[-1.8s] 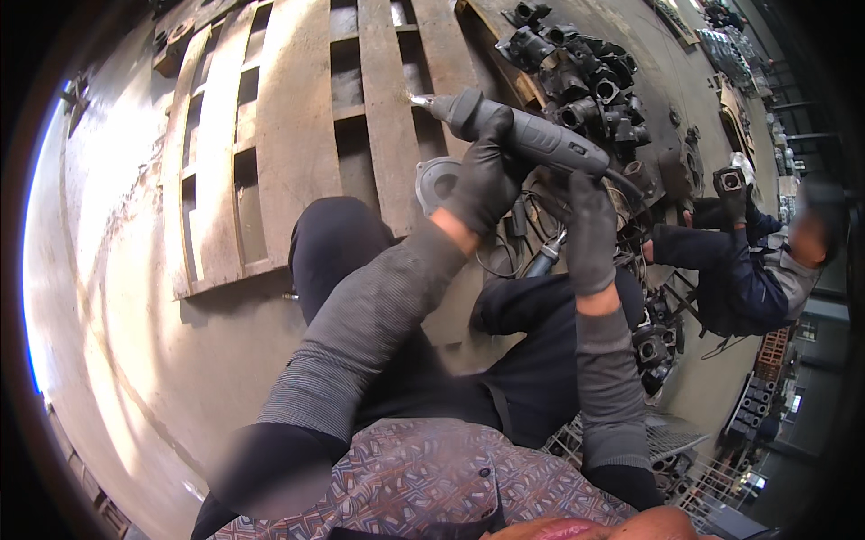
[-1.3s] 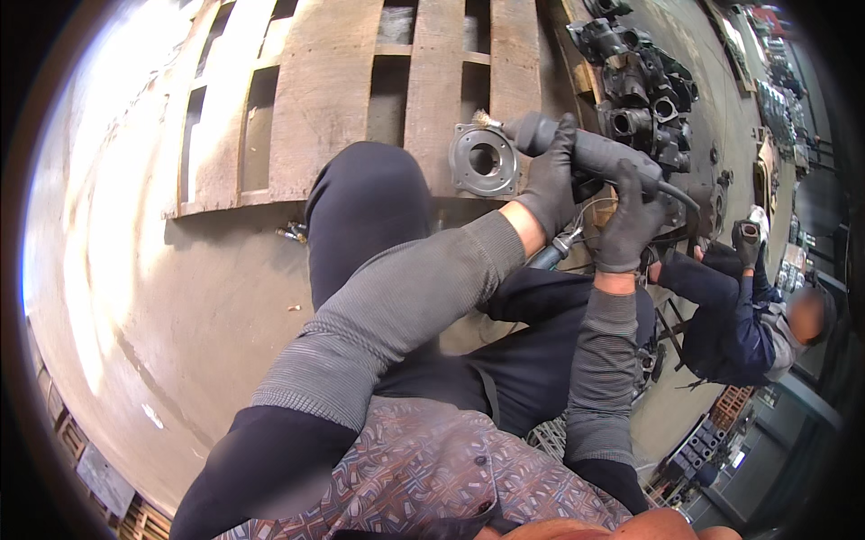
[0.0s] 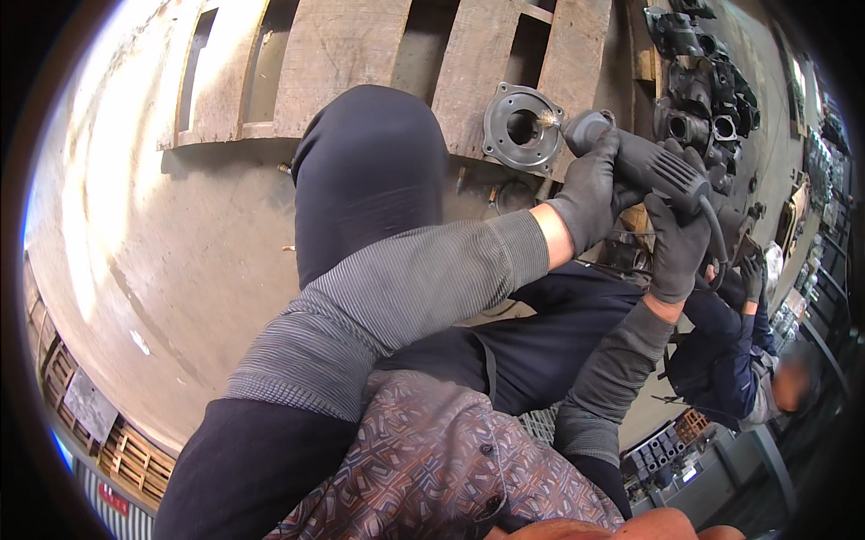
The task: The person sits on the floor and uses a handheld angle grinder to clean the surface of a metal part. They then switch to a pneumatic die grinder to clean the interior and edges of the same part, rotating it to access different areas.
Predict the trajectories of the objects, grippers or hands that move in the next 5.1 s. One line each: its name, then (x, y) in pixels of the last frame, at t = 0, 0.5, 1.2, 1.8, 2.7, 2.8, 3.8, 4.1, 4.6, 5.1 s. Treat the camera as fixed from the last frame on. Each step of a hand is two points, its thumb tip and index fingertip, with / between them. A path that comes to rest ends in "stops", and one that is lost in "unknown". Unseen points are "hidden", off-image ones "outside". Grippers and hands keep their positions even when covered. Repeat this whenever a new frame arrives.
grey die grinder with wire brush: (632, 157) (624, 151) (621, 142) (594, 129) (596, 128) (592, 128) (595, 128) (594, 128) (599, 129) (600, 133)
left hand: (608, 127)/(629, 141) (594, 122)/(620, 138) (602, 139)/(603, 160) (590, 159)/(551, 111) (590, 159)/(559, 108) (590, 158)/(558, 108) (590, 157)/(557, 105) (588, 155)/(554, 106) (592, 159)/(558, 108) (592, 165)/(557, 110)
right hand: (647, 194)/(690, 150) (636, 193)/(677, 139) (608, 153)/(645, 130) (586, 138)/(612, 117) (587, 138)/(617, 116) (585, 137)/(615, 116) (587, 135)/(616, 114) (587, 134)/(616, 114) (591, 137)/(622, 116) (593, 139)/(626, 117)

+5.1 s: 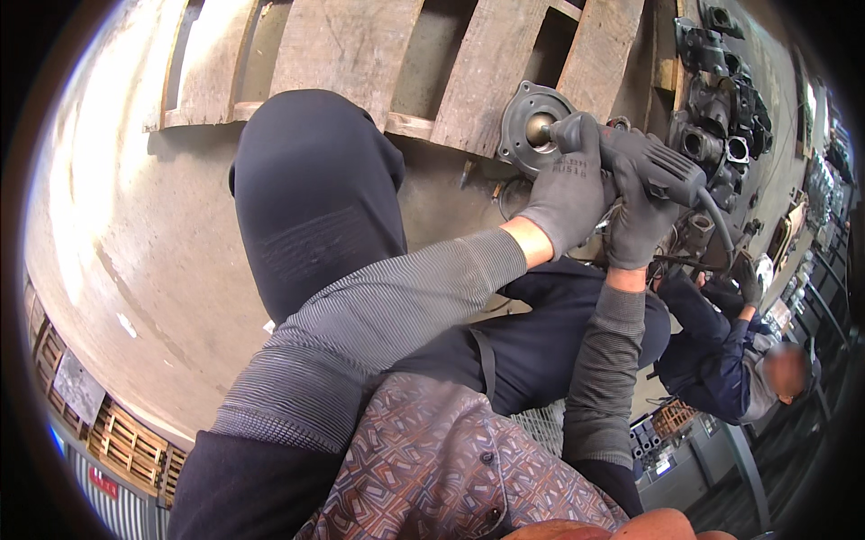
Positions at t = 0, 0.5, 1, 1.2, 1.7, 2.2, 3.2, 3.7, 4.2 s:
grey die grinder with wire brush: (626, 153) (628, 157) (633, 164) (638, 167) (642, 167) (645, 169) (635, 161) (637, 157) (645, 157)
left hand: (612, 183)/(583, 120) (614, 189)/(588, 132) (619, 195)/(588, 132) (619, 196)/(591, 132) (622, 200)/(599, 140) (626, 200)/(603, 135) (616, 192)/(598, 128) (617, 186)/(593, 120) (622, 187)/(598, 122)
right hand: (620, 161)/(656, 141) (622, 167)/(656, 149) (633, 175)/(661, 159) (641, 175)/(656, 162) (649, 177)/(666, 167) (652, 182)/(668, 168) (635, 171)/(664, 159) (633, 166)/(664, 152) (637, 168)/(673, 152)

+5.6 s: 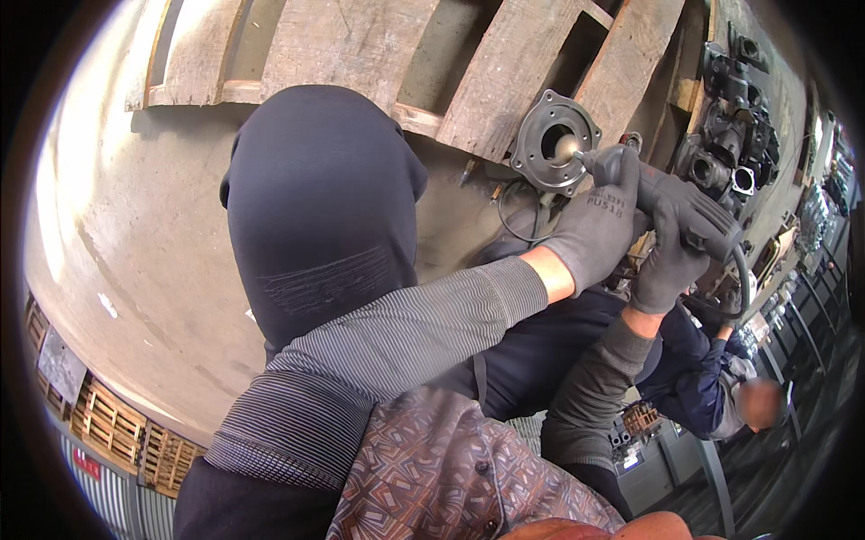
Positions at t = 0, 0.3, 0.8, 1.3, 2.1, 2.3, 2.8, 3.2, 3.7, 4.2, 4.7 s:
grey die grinder with wire brush: (662, 193) (659, 193) (647, 182) (640, 171) (643, 172) (646, 172) (647, 168) (644, 171) (631, 169) (645, 167) (645, 171)
left hand: (632, 219)/(618, 155) (626, 221)/(616, 156) (620, 207)/(603, 147) (616, 198)/(599, 135) (621, 201)/(601, 152) (618, 202)/(596, 151) (621, 201)/(602, 147) (625, 203)/(600, 142) (613, 196)/(588, 144) (627, 195)/(600, 148) (628, 201)/(605, 141)
right hand: (656, 203)/(688, 192) (654, 197)/(682, 189) (636, 189)/(669, 175) (629, 180)/(663, 165) (636, 179)/(664, 165) (635, 179)/(658, 167) (638, 171)/(664, 160) (644, 176)/(671, 165) (628, 175)/(647, 163) (637, 175)/(662, 166) (642, 177)/(663, 169)

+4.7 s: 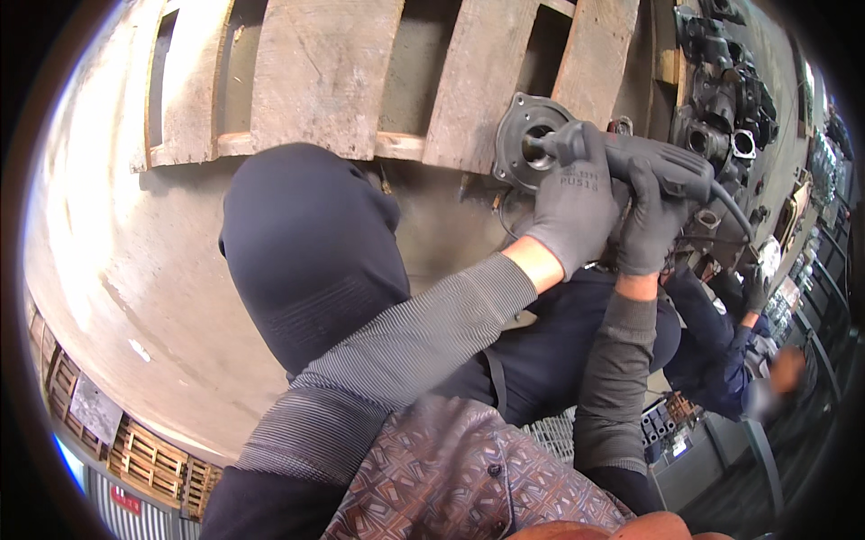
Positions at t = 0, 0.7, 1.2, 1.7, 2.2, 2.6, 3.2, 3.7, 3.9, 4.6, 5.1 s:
grey die grinder with wire brush: (630, 157) (611, 154) (629, 153) (605, 149) (603, 144) (598, 150) (603, 150) (632, 148) (632, 146) (606, 178) (624, 162)
left hand: (618, 191)/(583, 134) (602, 186)/(564, 126) (605, 191)/(577, 140) (593, 183)/(561, 135) (588, 180)/(549, 123) (582, 185)/(552, 137) (593, 186)/(563, 136) (583, 166)/(582, 141) (579, 159)/(576, 135) (600, 175)/(598, 138) (618, 167)/(616, 125)
right hand: (626, 164)/(648, 151) (604, 161)/(627, 147) (614, 157)/(632, 142) (594, 153)/(614, 141) (586, 156)/(605, 139) (586, 157)/(603, 142) (596, 157)/(614, 140) (609, 157)/(628, 144) (610, 157)/(644, 137) (620, 149)/(665, 129) (636, 154)/(661, 141)

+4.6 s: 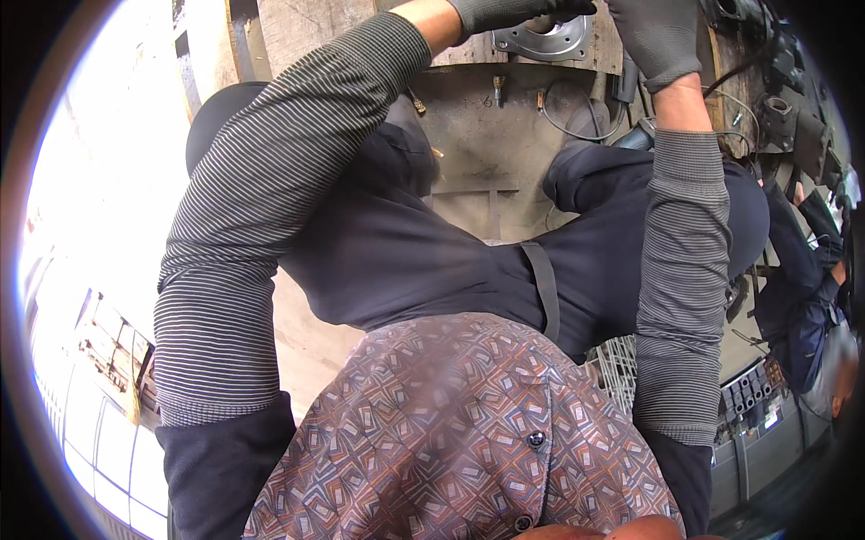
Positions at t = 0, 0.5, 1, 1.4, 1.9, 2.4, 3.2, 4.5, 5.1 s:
grey die grinder with wire brush: (595, 4) outside outside outside outside outside outside outside outside
left hand: (586, 3)/outside outside outside outside outside outside outside outside outside

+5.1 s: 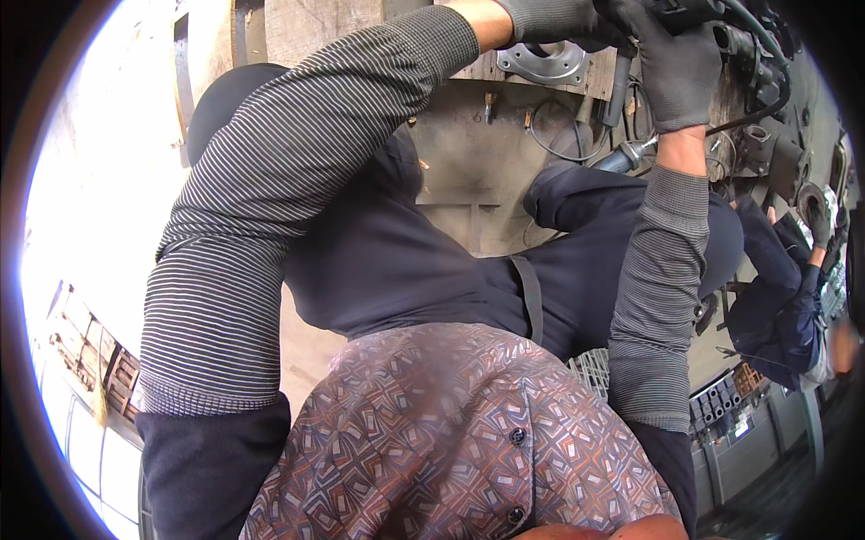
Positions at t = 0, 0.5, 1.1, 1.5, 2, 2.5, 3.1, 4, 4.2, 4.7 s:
grey die grinder with wire brush: (632, 12) (622, 3) (627, 7) (639, 11) (629, 4) (655, 8) (735, 62) (793, 95) (780, 77) (759, 46)
round flanged metal housing: (542, 55) (542, 55) (542, 55) (542, 55) (542, 55) (542, 55) (542, 55) (539, 34) (542, 34) (547, 34)
left hand: (617, 32)/(598, 4) (602, 34)/(591, 8) (606, 38)/(588, 1) (606, 31)/(599, 1) (610, 38)/(599, 5) (620, 32)/(607, 3) (685, 61)/(719, 26) (503, 11)/(496, 27) (504, 9)/(501, 29) (514, 12)/(511, 29)
right hand: (621, 1)/outside (599, 2)/outside (613, 1)/outside (613, 8)/outside (604, 6)/outside (631, 10)/(648, 0) (724, 56)/(739, 49) unknown

